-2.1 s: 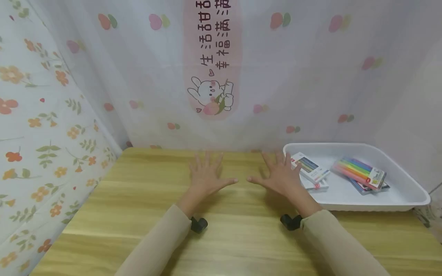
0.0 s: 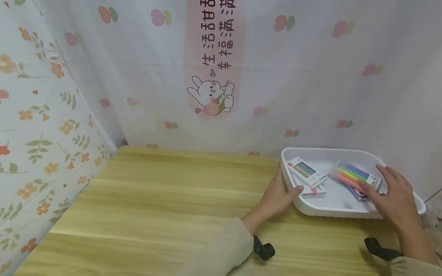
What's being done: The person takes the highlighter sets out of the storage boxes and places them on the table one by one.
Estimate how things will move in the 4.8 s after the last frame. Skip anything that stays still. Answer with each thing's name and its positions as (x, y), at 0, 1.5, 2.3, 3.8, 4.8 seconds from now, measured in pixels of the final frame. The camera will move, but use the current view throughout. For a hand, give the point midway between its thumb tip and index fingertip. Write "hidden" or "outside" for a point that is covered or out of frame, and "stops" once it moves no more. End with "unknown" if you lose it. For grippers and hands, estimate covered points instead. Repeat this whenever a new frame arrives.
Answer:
white plastic storage tray: (350, 182) (342, 182) (335, 182) (314, 178) (297, 178)
left hand: (295, 174) (291, 176) (282, 174) (260, 170) (243, 169)
right hand: (375, 173) (393, 184) (388, 183) (358, 179) (335, 180)

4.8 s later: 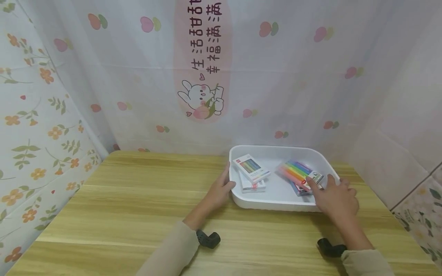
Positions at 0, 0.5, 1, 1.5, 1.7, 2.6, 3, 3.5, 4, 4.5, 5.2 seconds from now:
white plastic storage tray: (286, 178) (277, 177) (269, 177) (269, 177) (270, 177) (268, 176) (263, 176) stops
white highlighter box with colored pens on front: (251, 168) (251, 168) (251, 168) (251, 168) (251, 168) (251, 168) (251, 168) (251, 168) (251, 168) (251, 168) (240, 167)
left hand: (234, 171) (226, 171) (217, 171) (218, 171) (217, 171) (215, 171) (210, 170) (213, 165) (223, 160) (227, 161) (230, 162)
right hand: (324, 179) (314, 179) (307, 176) (316, 175) (322, 173) (322, 174) (318, 174) stops

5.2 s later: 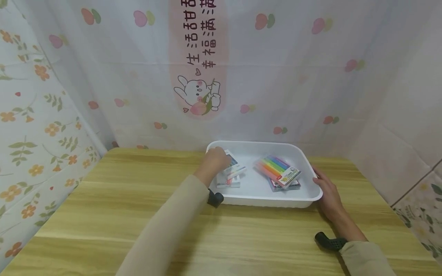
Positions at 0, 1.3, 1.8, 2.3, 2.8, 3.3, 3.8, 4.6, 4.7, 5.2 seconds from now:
white highlighter box with colored pens on front: (231, 163) (232, 162) (236, 161) (235, 161) (235, 161) (236, 160) (233, 158) (223, 155) (220, 157) (212, 152)
left hand: (227, 158) (228, 157) (232, 161) (233, 162) (230, 158) (232, 151) (230, 149) (220, 146) (216, 148) (207, 144)

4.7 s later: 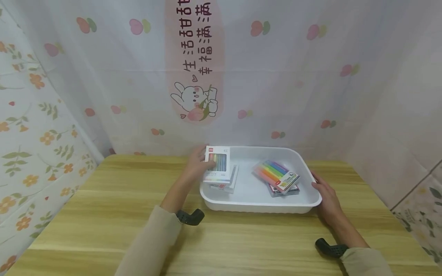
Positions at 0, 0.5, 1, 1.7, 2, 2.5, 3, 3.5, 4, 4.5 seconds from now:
white highlighter box with colored pens on front: (218, 164) (209, 160) (203, 158) (190, 157) (187, 160) (186, 166) (190, 172) (190, 175) stops
left hand: (214, 153) (204, 150) (200, 147) (186, 145) (183, 148) (183, 154) (187, 162) (188, 166) stops

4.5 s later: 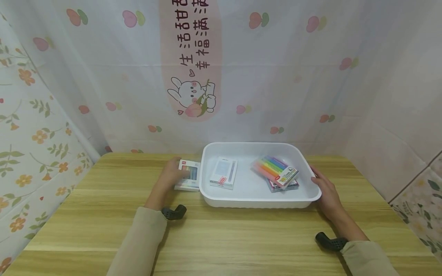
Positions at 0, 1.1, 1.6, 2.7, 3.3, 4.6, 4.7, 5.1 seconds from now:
left hand: (186, 166) (185, 169) (185, 170) (209, 157) (228, 170) (234, 179) (233, 175) (228, 166)

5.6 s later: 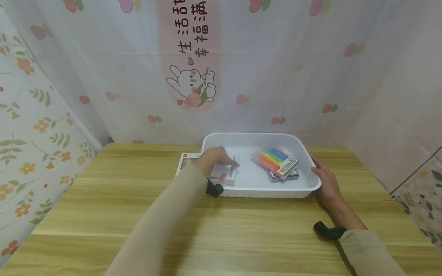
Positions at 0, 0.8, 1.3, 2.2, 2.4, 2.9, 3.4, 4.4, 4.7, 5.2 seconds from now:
white highlighter box with gray panel and red stamp: (224, 169) (224, 169) (226, 169) (227, 165) (229, 163) (231, 155) (218, 150) (197, 141) (190, 139) (183, 140)
left hand: (232, 159) (231, 164) (228, 156) (232, 156) (233, 153) (234, 145) (222, 139) (198, 130) (188, 129) (181, 130)

